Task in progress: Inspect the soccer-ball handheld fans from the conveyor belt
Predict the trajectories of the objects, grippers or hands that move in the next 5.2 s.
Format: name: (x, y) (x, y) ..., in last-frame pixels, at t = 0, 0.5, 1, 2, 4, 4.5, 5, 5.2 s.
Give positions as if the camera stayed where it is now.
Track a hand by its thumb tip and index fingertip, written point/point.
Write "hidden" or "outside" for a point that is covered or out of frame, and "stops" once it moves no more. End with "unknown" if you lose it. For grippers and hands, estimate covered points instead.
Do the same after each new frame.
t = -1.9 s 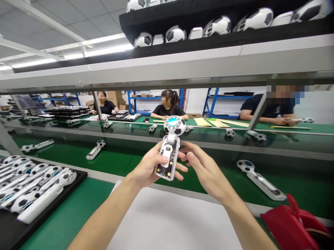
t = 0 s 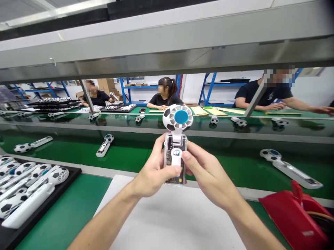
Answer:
soccer-ball handheld fan: (176, 144) (176, 145) (176, 149) (187, 159) (241, 207) stops
soccer-ball handheld fan: (105, 146) (105, 146) (105, 146) (105, 146) (146, 145) (142, 134) (139, 131) (140, 130)
left hand: (185, 166)/(176, 136) (182, 167)/(174, 137) (185, 166)/(175, 137) (199, 193)/(183, 142) (146, 148)/(144, 145) (143, 142)/(138, 133) (142, 136)/(137, 129) (145, 138)/(143, 128)
right hand: (181, 150)/(171, 143) (180, 151)/(170, 147) (179, 149)/(169, 149) (181, 150)/(175, 154) (224, 181)/(219, 176) (217, 175)/(215, 169) (240, 210)/(246, 185) (243, 203)/(244, 189)

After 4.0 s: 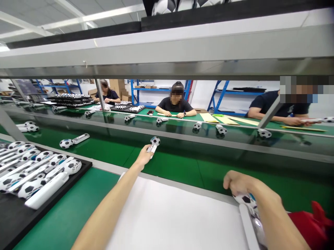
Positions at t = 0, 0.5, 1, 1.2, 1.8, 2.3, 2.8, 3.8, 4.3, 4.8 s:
soccer-ball handheld fan: (153, 146) (151, 135) (150, 132) (152, 131) (184, 153) (178, 172) (161, 139) (214, 136) (234, 132) (243, 133)
soccer-ball handheld fan: (74, 141) (74, 141) (74, 141) (74, 141) (74, 141) (74, 141) (74, 141) (103, 147) (122, 143) (121, 140)
left hand: (154, 150)/(151, 146) (152, 143)/(148, 134) (152, 138)/(147, 130) (156, 140)/(154, 129) (177, 177)/(187, 150) (193, 181)/(193, 168) (175, 145)/(163, 134) (107, 146)/(103, 144) (125, 141)/(122, 132) (124, 139)/(121, 140)
right hand: (233, 192)/(227, 186) (225, 185)/(223, 179) (248, 224)/(256, 199) (253, 217)/(254, 203) (202, 116)/(192, 135) (209, 139)/(198, 155) (166, 156)/(171, 134) (213, 146)/(197, 134) (226, 148)/(211, 134) (232, 154)/(212, 132)

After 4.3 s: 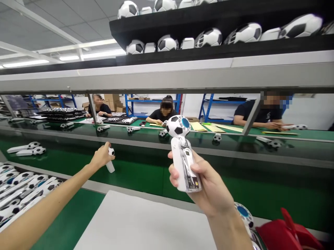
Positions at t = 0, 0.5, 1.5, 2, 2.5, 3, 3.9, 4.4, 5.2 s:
soccer-ball handheld fan: (183, 153) (194, 153) (188, 150) (180, 159) (198, 160) (211, 162) (198, 184) stops
soccer-ball handheld fan: (110, 158) (110, 155) (141, 146) (138, 140) (128, 138) (126, 138) (126, 142) (127, 158) (127, 161)
left hand: (113, 156)/(110, 147) (113, 153)/(110, 155) (143, 148)/(147, 142) (146, 151)/(144, 133) (145, 151)/(142, 131) (147, 153)/(141, 131) (151, 152)/(147, 134) (149, 147)/(149, 147) (154, 151)/(149, 155)
right hand: (188, 164)/(177, 151) (190, 170)/(178, 149) (191, 159)/(179, 147) (190, 149)/(182, 154) unknown

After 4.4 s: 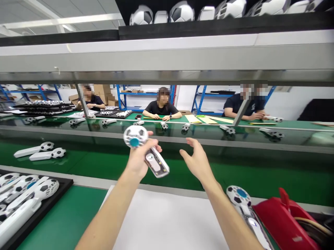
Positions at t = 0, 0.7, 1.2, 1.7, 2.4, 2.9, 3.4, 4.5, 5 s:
soccer-ball handheld fan: (147, 151) (149, 154) (159, 153) (170, 147) (189, 146) (174, 170) (240, 169) stops
soccer-ball handheld fan: (48, 154) (48, 154) (48, 154) (48, 154) (48, 154) (48, 154) (77, 159) (131, 156) (150, 154)
soccer-ball handheld fan: (34, 149) (34, 149) (34, 149) (34, 149) (34, 149) (34, 149) (34, 149) (34, 149) (68, 148)
left hand: (156, 139)/(155, 139) (162, 143)/(155, 148) (161, 143)/(154, 136) (154, 140)/(147, 133) (155, 145)/(150, 137) (146, 146)/(148, 142) (97, 153)/(94, 150) (95, 148)/(94, 148) (78, 155)/(75, 154)
right hand: (182, 151)/(185, 141) (149, 167)/(145, 159) (163, 167)/(155, 156) (170, 157)/(167, 145) (177, 154)/(181, 138) (176, 163)/(178, 157) (185, 156)/(187, 154) (160, 157)/(157, 166) unknown

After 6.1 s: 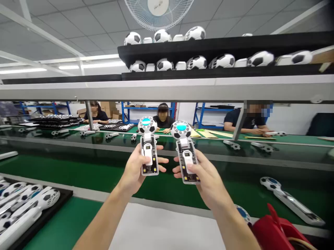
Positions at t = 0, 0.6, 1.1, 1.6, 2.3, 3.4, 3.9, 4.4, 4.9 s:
soccer-ball handheld fan: (185, 151) (173, 152) (167, 153) (167, 153) (168, 154) (180, 159) (182, 159) (180, 170) (179, 177)
soccer-ball handheld fan: (148, 146) (148, 148) (137, 146) (135, 146) (139, 147) (139, 155) (139, 159) (120, 153) (136, 156)
left hand: (153, 156)/(155, 144) (158, 162)/(155, 147) (154, 161)/(152, 146) (155, 160)/(151, 145) (158, 161)/(154, 147) (155, 155)/(153, 157) (158, 162)/(156, 160) (138, 150)/(133, 152) (143, 158)/(138, 152)
right hand: (185, 159)/(183, 149) (176, 163)/(177, 144) (173, 165)/(175, 146) (174, 165)/(177, 144) (173, 164)/(175, 145) (186, 154)/(181, 155) (183, 158)/(183, 154) unknown

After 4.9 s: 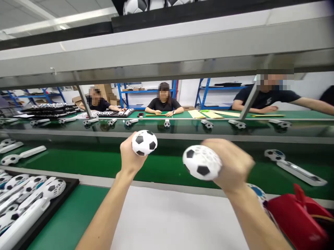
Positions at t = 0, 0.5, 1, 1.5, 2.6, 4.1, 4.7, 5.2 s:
soccer-ball handheld fan: (262, 203) (262, 203) (262, 203) (262, 203) hidden hidden hidden outside
soccer-ball handheld fan: (195, 161) (192, 166) (191, 166) (300, 200) stops
soccer-ball handheld fan: (144, 144) (154, 161) (155, 165) (220, 178) stops
left hand: (149, 144)/(143, 138) (157, 154)/(153, 153) (152, 159)/(149, 157) unknown

